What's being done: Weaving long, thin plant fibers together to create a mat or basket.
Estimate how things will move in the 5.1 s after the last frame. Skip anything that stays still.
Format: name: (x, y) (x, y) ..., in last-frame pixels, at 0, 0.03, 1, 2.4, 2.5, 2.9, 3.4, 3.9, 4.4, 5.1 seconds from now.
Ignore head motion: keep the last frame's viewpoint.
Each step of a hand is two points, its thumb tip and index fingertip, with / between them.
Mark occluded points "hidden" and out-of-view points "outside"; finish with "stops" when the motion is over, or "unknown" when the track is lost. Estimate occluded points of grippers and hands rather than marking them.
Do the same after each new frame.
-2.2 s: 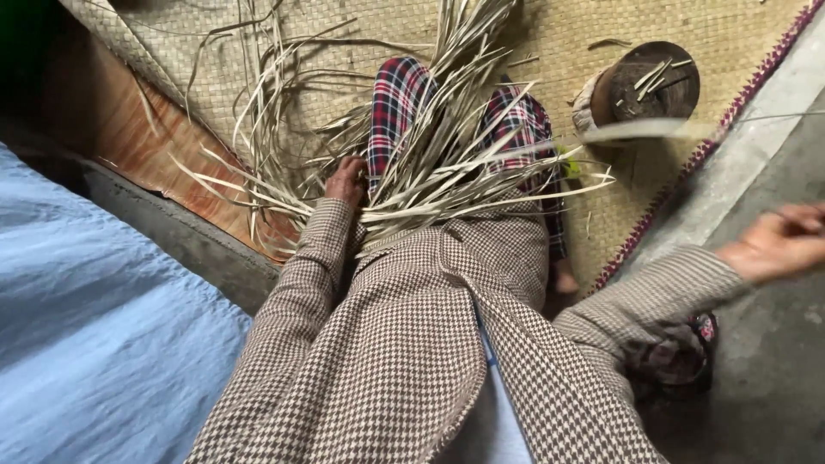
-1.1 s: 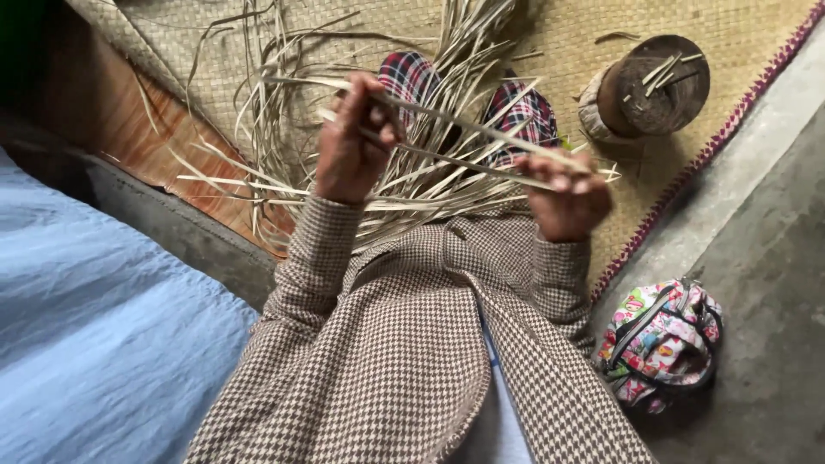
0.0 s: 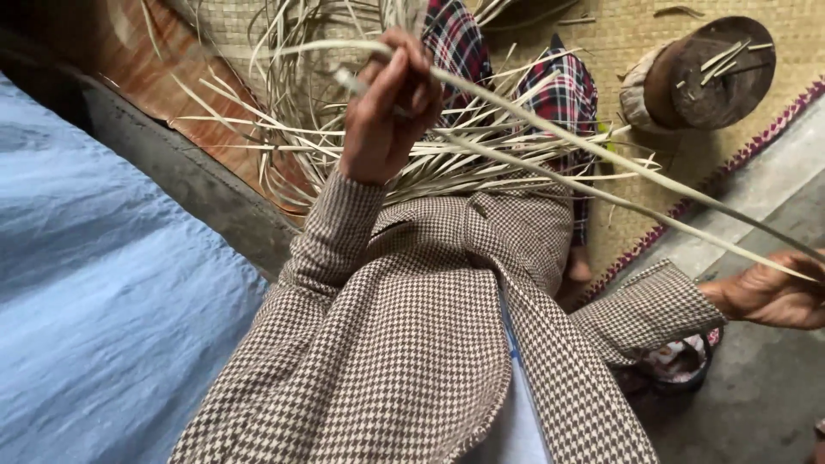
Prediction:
long pale fiber strips: (554, 148) (553, 151) (422, 85) (423, 139) (426, 137) (416, 136) (445, 129) (443, 135) (413, 139) (408, 122)
left hand: (403, 61)/(416, 70) (399, 74)/(413, 83) (298, 55)/(313, 51) (195, 77)/(216, 77) (203, 77)/(223, 78) (212, 84)/(233, 84) (219, 87)/(237, 88) (211, 97)/(227, 96) (184, 120)/(199, 122) (535, 178)/(545, 165)
right hand: outside outside (708, 189)/(710, 173) (685, 178)/(684, 172) (698, 186)/(690, 181) (678, 183)/(695, 189) (692, 182)/(710, 189) (701, 178)/(718, 173) (669, 167)/(683, 159) (562, 160)/(576, 142)

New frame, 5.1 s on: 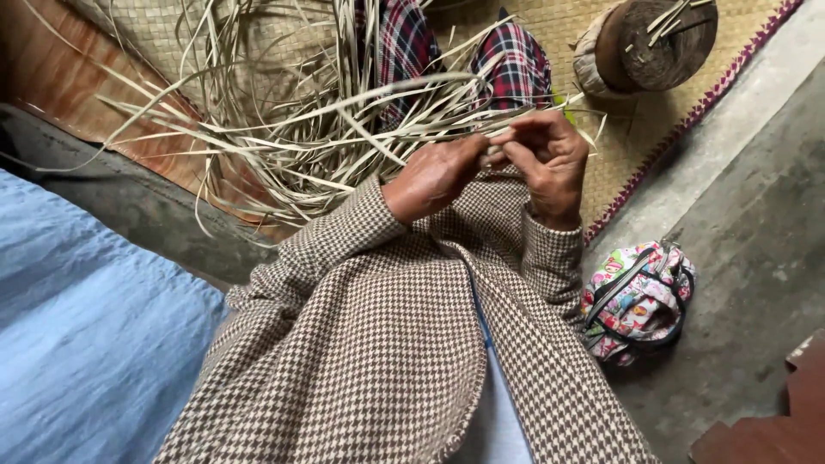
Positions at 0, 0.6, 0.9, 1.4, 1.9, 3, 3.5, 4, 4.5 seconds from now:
bundle of dried plant fibers: (361, 152) (375, 140) (376, 133) (390, 135) (392, 133) (384, 141) (384, 145) (385, 145) (381, 152)
left hand: (481, 158)/(489, 143) (426, 70)/(429, 77) (445, 70)/(449, 76) (468, 114)/(467, 105) (468, 101)/(463, 95) (470, 100)/(473, 105) (484, 122)/(490, 123) (491, 108)/(503, 100) (503, 119)/(503, 115)
right hand: (502, 137)/(513, 117) (477, 89)/(486, 89) (502, 86)/(499, 85) (517, 116)/(513, 106) (542, 123)/(528, 92) (507, 123)/(515, 106) (528, 83)/(507, 59) (512, 116)/(506, 108) (527, 129)/(520, 130)

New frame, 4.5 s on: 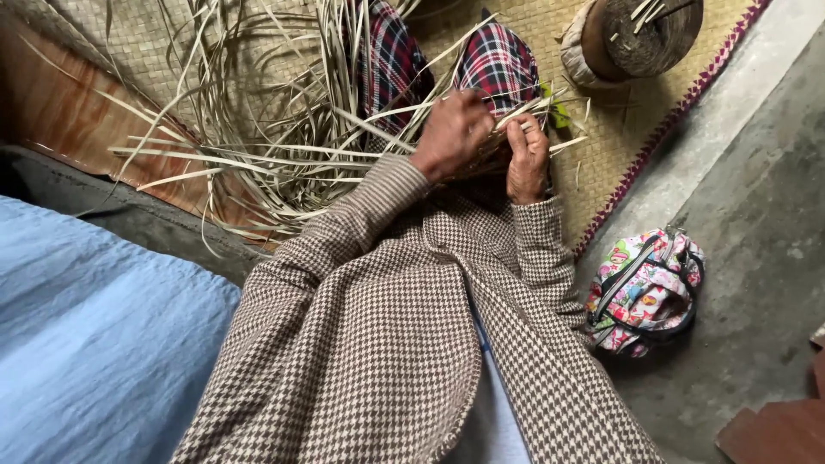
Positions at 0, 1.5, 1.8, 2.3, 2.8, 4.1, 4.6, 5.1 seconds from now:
bundle of dried plant fibers: (371, 157) (379, 158) (389, 157) (402, 152) (408, 150) (414, 154) stops
left hand: (486, 114)/(487, 111) (476, 123)/(483, 113) (489, 109)/(488, 82) (517, 151)/(515, 138) (517, 158)/(515, 151) (523, 179)/(523, 158) (530, 164)/(519, 177) (515, 187)/(514, 185)
right hand: (509, 122)/(503, 123) (524, 137)/(515, 142) (523, 142)/(521, 139) (531, 135)/(526, 134) (537, 139)/(533, 111) (543, 163)/(542, 162) (544, 161)/(547, 156) (543, 167)/(545, 168)

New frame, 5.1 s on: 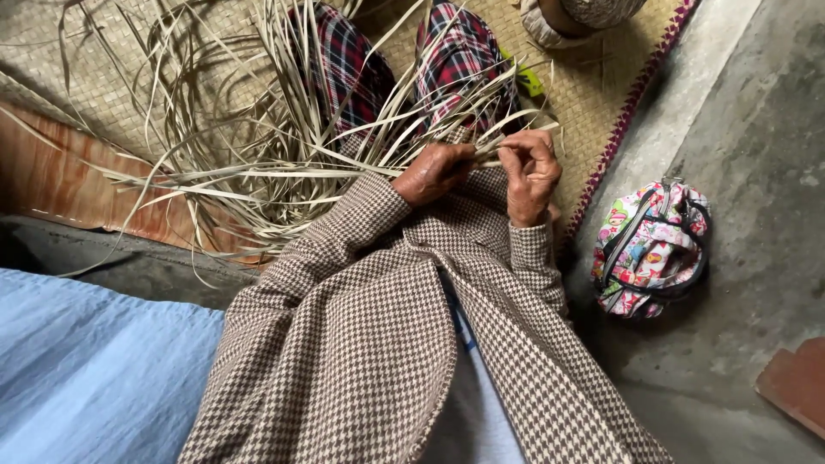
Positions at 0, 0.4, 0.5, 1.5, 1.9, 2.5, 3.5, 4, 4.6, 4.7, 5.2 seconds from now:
bundle of dried plant fibers: (374, 157) (369, 161) (369, 162) (379, 163) (384, 159) (369, 161) (348, 170) (336, 172) (317, 171) (317, 171) (324, 178)
left hand: (477, 169)/(477, 167) (458, 139)/(465, 135) (464, 141)/(468, 129) (404, 77)/(413, 62) (401, 81)/(408, 65) (363, 71)/(374, 67) (476, 146)/(478, 135) (459, 147)/(439, 148) (464, 98)/(464, 85) (472, 113)/(472, 94) (454, 136)/(457, 130)
right hand: (499, 144)/(501, 144) (562, 127)/(571, 118) (557, 122)/(558, 110) (558, 124)/(561, 114) (533, 101)/(524, 87) (535, 103)/(520, 107) (504, 119)/(487, 127) (505, 124)/(490, 135) (503, 111)/(487, 110) (498, 112)/(485, 105) (530, 107)/(518, 97)

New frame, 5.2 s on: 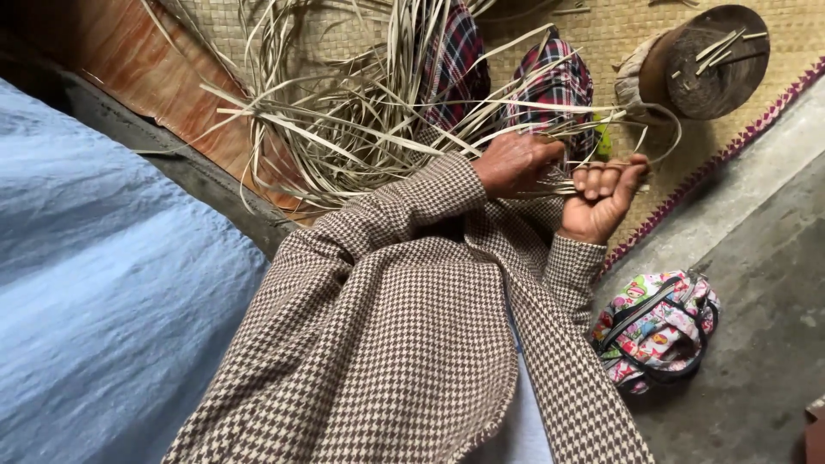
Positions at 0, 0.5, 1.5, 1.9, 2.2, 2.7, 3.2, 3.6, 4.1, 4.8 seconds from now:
bundle of dried plant fibers: (412, 155) (447, 159) (462, 161) (462, 164) (470, 177) (458, 173) (461, 161) (460, 164) (468, 180) (465, 177)
left hand: (550, 166)/(555, 162) (544, 170)/(547, 160) (544, 201)/(551, 190) (548, 168)/(550, 160) (526, 112)/(524, 113) (515, 123)/(542, 91) (550, 157)/(556, 157) (533, 139)/(548, 128) (535, 144)/(536, 146) (557, 154)/(556, 119)
right hand: (643, 171)/(636, 156) (651, 169)/(642, 152) (619, 192)/(615, 202) (630, 162)/(620, 166) (574, 162)/(571, 150) (578, 158)/(570, 156) (585, 156)/(578, 157) (610, 162)/(589, 165) (622, 176)/(607, 178) (642, 187)/(614, 204)

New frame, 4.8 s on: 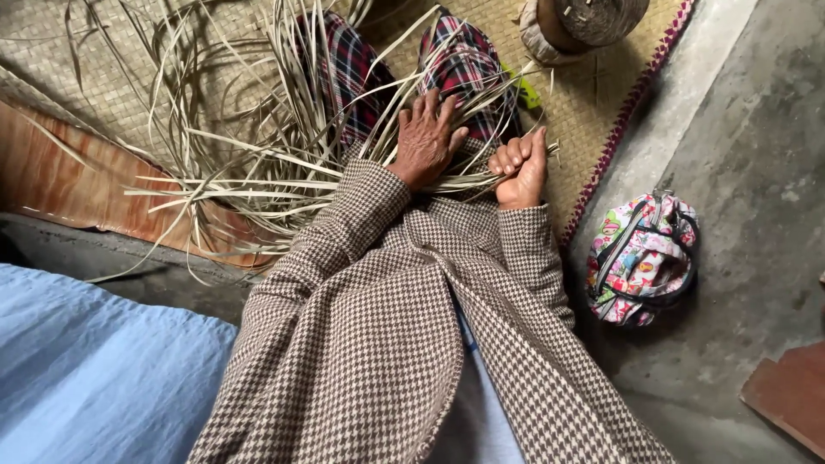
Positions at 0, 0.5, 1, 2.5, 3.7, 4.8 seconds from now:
left hand: (464, 129)/(450, 96) (463, 118)/(450, 85) (472, 131)/(465, 113) (502, 92)/(487, 70) (495, 84)/(506, 81) (524, 137)/(517, 127)
right hand: (547, 132)/(529, 157) (559, 145)/(545, 148) (542, 120)/(529, 112) (496, 114)/(497, 110) (576, 96)/(552, 94) (570, 107)/(561, 105)

